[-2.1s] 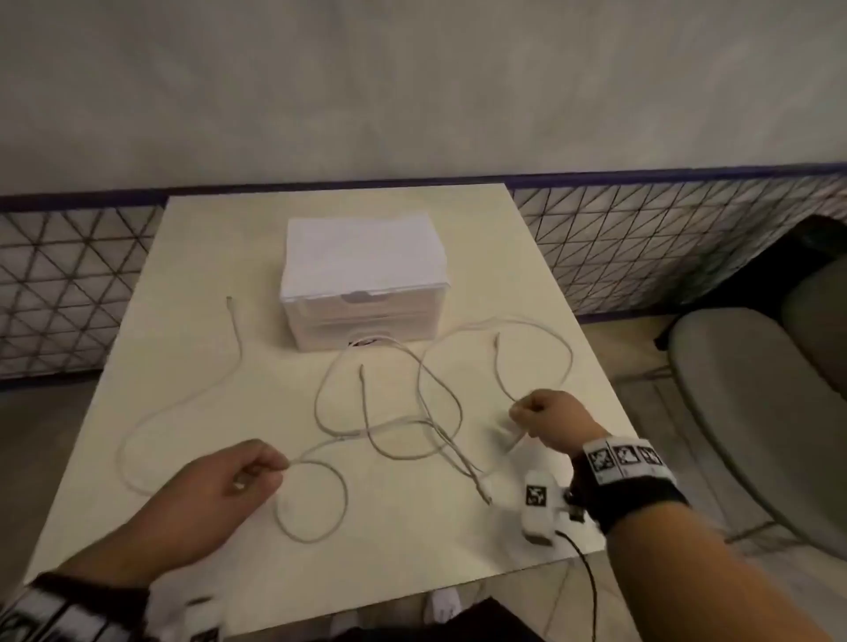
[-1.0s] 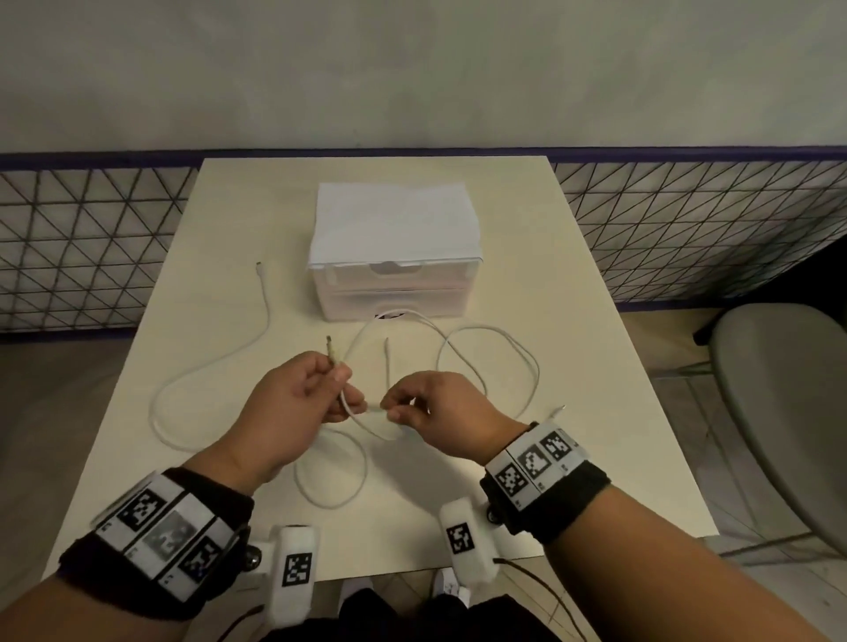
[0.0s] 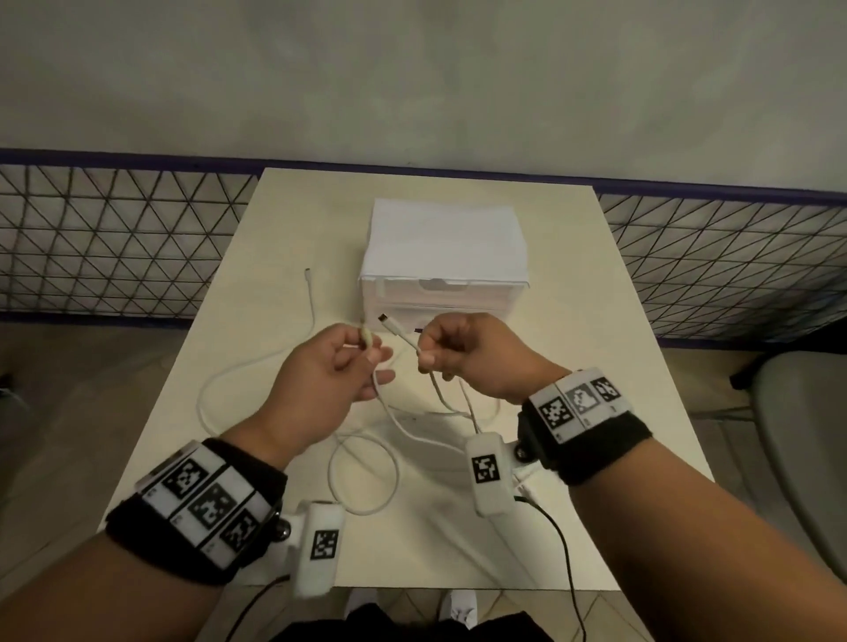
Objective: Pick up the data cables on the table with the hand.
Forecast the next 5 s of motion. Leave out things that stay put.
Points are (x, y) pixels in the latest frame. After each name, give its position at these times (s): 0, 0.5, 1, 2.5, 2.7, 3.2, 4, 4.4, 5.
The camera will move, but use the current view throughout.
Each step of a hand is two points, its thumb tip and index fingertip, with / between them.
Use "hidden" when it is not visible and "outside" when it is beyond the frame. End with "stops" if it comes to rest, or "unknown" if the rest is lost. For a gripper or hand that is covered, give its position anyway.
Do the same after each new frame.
bunch of white data cables: (413, 421) (443, 409) (410, 399) (386, 371) (387, 373) (377, 384) (371, 371) (402, 378) (400, 413)
left hand: (376, 349)/(379, 346) (431, 332)/(449, 324) (353, 298)/(376, 305) (262, 292)/(279, 286) (271, 298)/(289, 298) (257, 304)/(271, 296) (331, 305)/(344, 309) (409, 303)/(428, 307) (429, 328)/(455, 353)
right hand: (419, 360)/(423, 359) (423, 347)/(416, 342) (422, 410)/(424, 423) (478, 407)/(480, 398) (489, 379)/(488, 378) (419, 419)/(407, 411) (407, 347)/(397, 342) (415, 305)/(428, 284) (432, 330)/(417, 305)

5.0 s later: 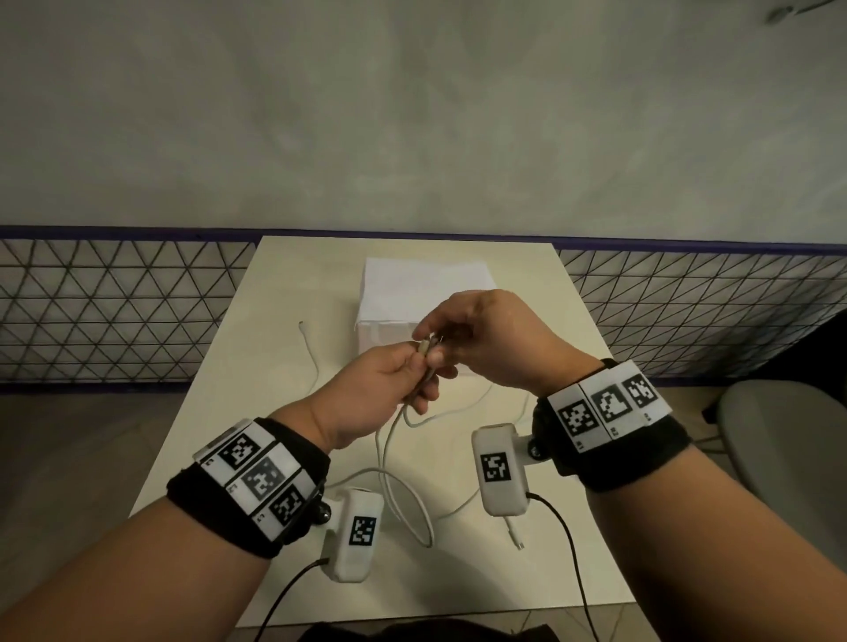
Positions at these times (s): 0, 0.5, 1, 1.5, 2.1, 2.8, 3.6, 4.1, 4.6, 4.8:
bunch of white data cables: (404, 424) (400, 387) (464, 414) (446, 344) (473, 282) (439, 424) (400, 444) (368, 339) (349, 355) (349, 358)
left hand: (424, 352)/(446, 373) (375, 264)/(397, 289) (466, 385)/(466, 410) (355, 276)/(375, 294) (363, 278)/(385, 294) (390, 316)/(407, 342) (402, 338)/(425, 365) (342, 277)/(368, 292) (277, 238)/(304, 249) (274, 233)/(304, 247)
right hand: (427, 352)/(414, 332) (393, 412)/(398, 421) (466, 380)/(471, 394) (509, 394)/(514, 395) (588, 251)/(577, 237) (541, 454)/(501, 445) (400, 321)/(389, 309) (380, 338)/(377, 364) (378, 385)/(354, 380) (390, 376)/(388, 392)

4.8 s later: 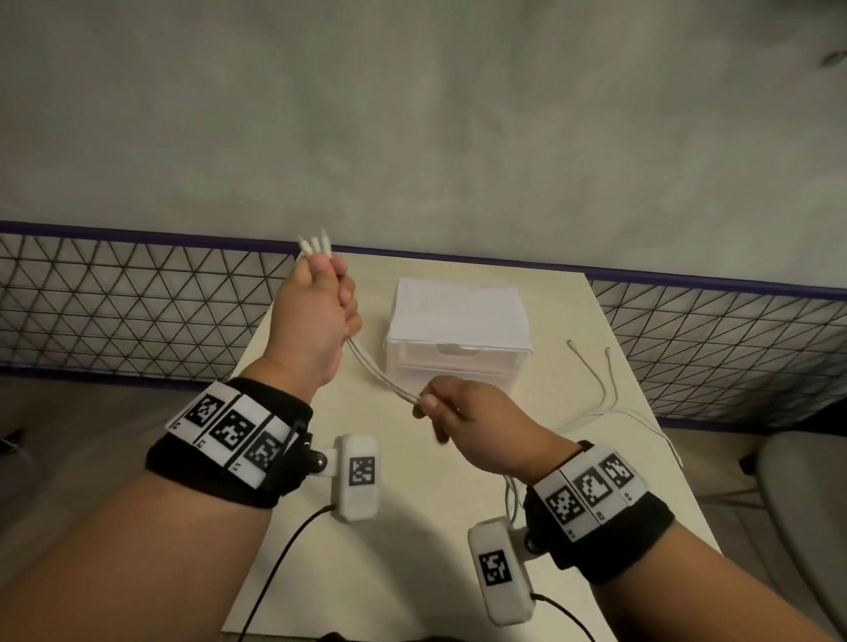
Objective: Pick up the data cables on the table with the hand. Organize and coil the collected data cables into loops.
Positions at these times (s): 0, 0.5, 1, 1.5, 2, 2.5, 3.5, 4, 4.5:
bunch of white data cables: (381, 375) (415, 391) (416, 417) (403, 368) (427, 372) (412, 352) (423, 364) (383, 342) (358, 327)
left hand: (321, 252)/(348, 267) (417, 331)/(434, 355) (433, 366)/(440, 389) (385, 328)/(414, 345) (419, 364)/(434, 391) (392, 328)/(416, 350) (418, 334)/(449, 344) (356, 298)/(379, 304) (332, 292)/(356, 296)
right hand: (419, 395)/(415, 411) (443, 370)/(433, 352) (435, 374)/(436, 351) (456, 362)/(444, 363) (461, 334)/(447, 323) (447, 349)/(448, 352) (419, 348)/(461, 361) (449, 371)/(450, 397) (428, 405)/(425, 415)

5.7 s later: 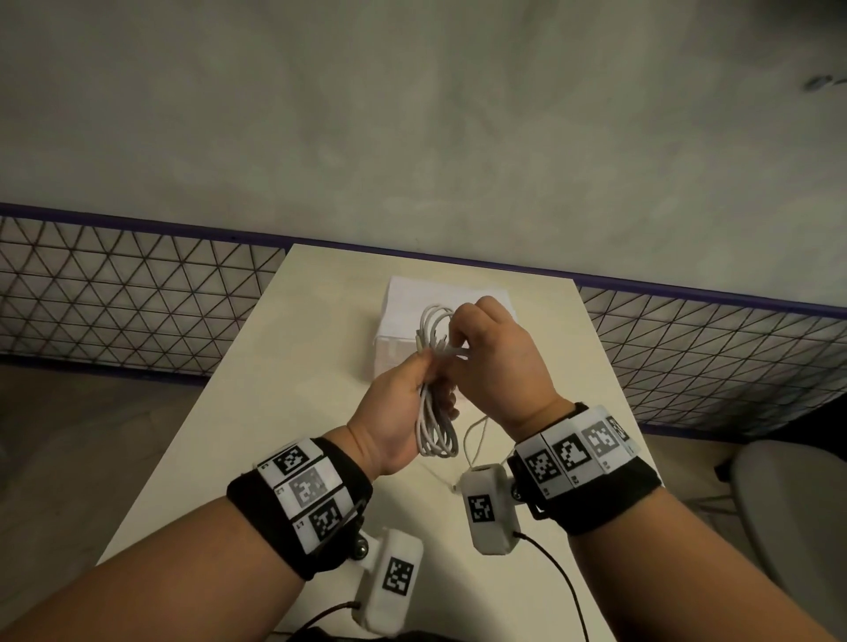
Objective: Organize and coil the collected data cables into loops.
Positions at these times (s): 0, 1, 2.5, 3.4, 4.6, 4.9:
bunch of white data cables: (434, 384) (430, 377) (381, 329) (406, 336) (452, 396) (442, 390)
left hand: (438, 348)/(457, 368) (429, 348)/(451, 366) (365, 287)/(384, 296) (404, 314)/(409, 309) (476, 394)/(473, 406) (469, 379)/(462, 401)
right hand: (446, 357)/(454, 349) (448, 328)/(449, 331) (425, 392)/(417, 403) (440, 386)/(436, 386) (468, 366)/(445, 357) (455, 378)/(423, 335)

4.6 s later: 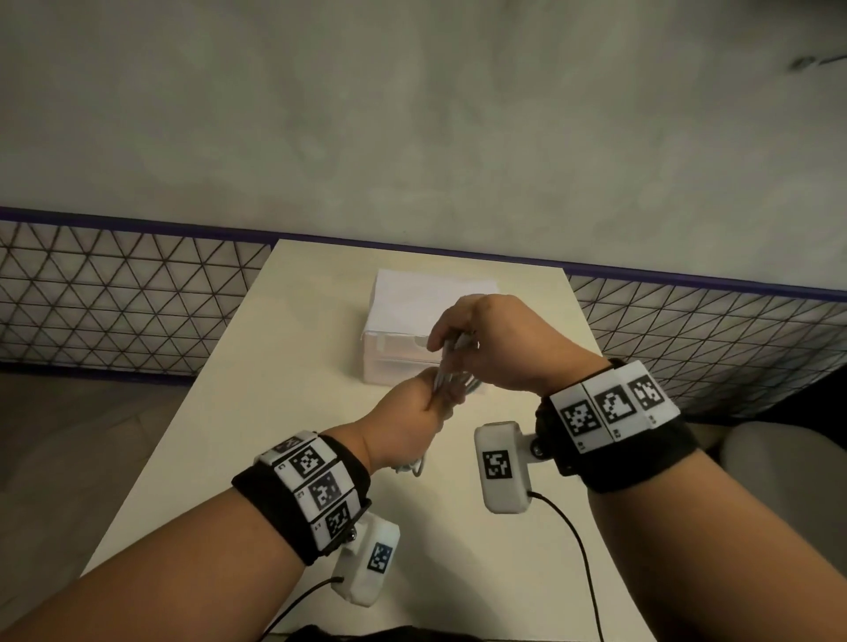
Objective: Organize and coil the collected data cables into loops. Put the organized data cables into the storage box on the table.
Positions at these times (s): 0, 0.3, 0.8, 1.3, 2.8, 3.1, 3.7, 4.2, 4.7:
bunch of white data cables: (439, 390) (429, 384) (423, 407) (430, 413) (476, 405) (489, 390) (465, 373) (427, 386) (436, 390)
clear plastic drawer: (401, 372) (401, 372) (401, 372) (401, 372) (401, 372) (432, 361) (425, 401) (430, 393) (435, 396)
left hand: (464, 387)/(461, 399) (456, 372)/(450, 395) (449, 402)/(446, 411) (451, 443)/(440, 433) (421, 357)/(436, 378) (430, 389)/(427, 374) (435, 451)/(438, 427) (433, 428)/(433, 382) (441, 426)/(434, 385)
right hand: (454, 359)/(430, 351) (441, 372)/(408, 329) (461, 399)/(412, 338) (445, 413)/(440, 393) (488, 422)/(500, 428) (499, 410)/(511, 416) (484, 386)/(492, 387) (443, 402)/(441, 393) (443, 425)/(447, 411)

